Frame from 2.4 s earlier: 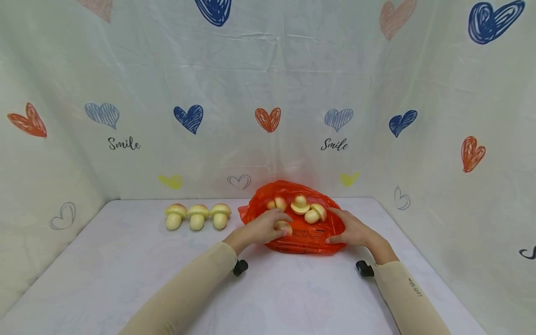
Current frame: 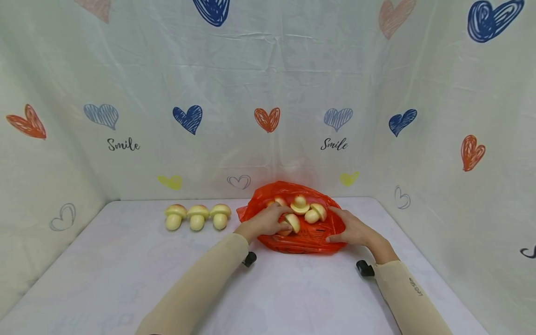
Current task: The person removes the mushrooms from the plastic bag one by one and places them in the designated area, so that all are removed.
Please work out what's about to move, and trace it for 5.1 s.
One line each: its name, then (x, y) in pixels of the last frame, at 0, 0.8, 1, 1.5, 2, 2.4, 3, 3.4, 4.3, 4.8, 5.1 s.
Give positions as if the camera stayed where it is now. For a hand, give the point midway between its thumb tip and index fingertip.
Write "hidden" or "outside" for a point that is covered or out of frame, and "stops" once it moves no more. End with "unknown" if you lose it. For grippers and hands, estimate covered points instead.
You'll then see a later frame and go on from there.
cream toy mushroom with pink cap: (291, 223) (291, 223) (291, 223) (291, 223) (293, 221) (290, 222) (263, 223) (223, 220) (158, 210) (147, 211) (149, 213)
left hand: (291, 222) (292, 224) (291, 224) (292, 224) (294, 222) (290, 222) (263, 227) (224, 224) (157, 211) (144, 210) (145, 213)

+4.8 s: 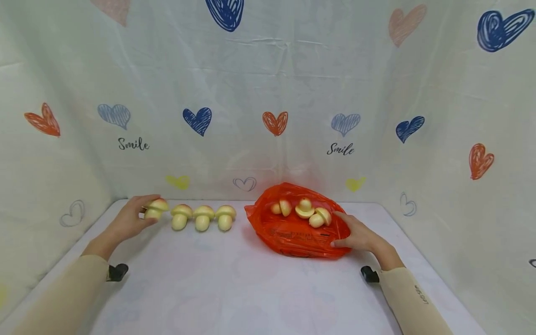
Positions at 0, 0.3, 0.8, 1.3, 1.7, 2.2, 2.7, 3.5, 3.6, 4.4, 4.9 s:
left hand: (152, 209) (152, 212) (155, 214) (156, 213) (156, 213) (154, 214) (193, 215) (264, 216) (270, 216) (291, 212) (290, 213)

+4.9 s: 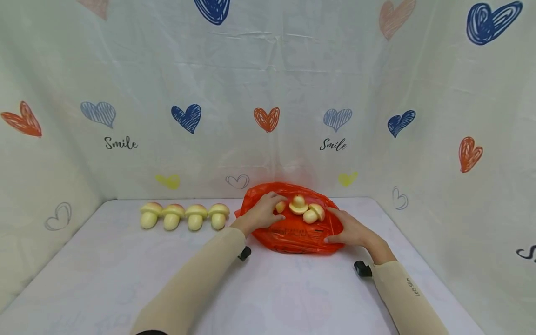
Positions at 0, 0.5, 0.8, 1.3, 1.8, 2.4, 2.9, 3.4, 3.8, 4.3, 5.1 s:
cream toy mushroom with pink cap: (281, 207) (280, 207) (281, 207) (282, 210) (283, 212) (285, 213) (286, 215) (287, 216) (287, 216) (288, 215) (282, 219)
left hand: (284, 210) (283, 211) (284, 211) (283, 213) (283, 214) (284, 216) (286, 218) (287, 218) (287, 218) (288, 217) (281, 221)

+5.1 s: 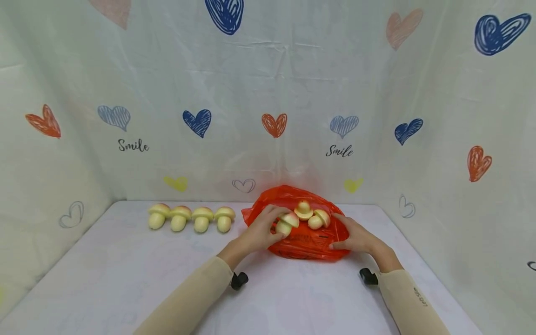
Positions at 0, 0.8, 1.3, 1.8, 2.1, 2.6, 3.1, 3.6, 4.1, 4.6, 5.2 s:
cream toy mushroom with pink cap: (287, 223) (255, 223) (230, 219) (214, 220) (212, 224) (210, 232) stops
left hand: (286, 225) (251, 227) (226, 223) (209, 223) (207, 226) (206, 232) (207, 236) (207, 236) (206, 235) (209, 231) (228, 234)

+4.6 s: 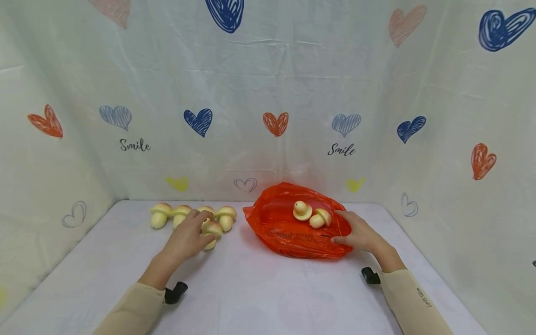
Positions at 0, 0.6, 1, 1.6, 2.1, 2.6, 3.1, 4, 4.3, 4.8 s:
left hand: (211, 231) (230, 233) (246, 240) (283, 231) (299, 218) (303, 215) (303, 214) (298, 219) stops

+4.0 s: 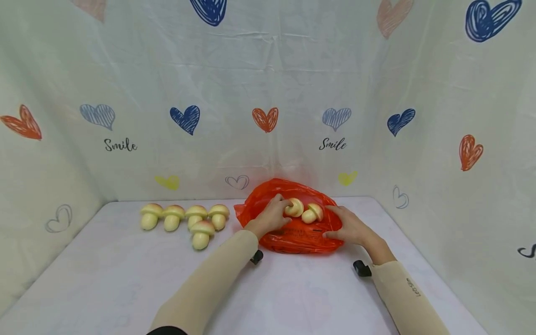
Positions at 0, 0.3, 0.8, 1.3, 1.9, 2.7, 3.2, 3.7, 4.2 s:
cream toy mushroom with pink cap: (294, 207) (294, 207) (293, 211) (294, 212) (293, 214) (295, 215) (292, 216) (286, 220) (268, 217)
left hand: (291, 215) (290, 216) (290, 214) (295, 214) (293, 217) (295, 216) (293, 218) (287, 223) (267, 221)

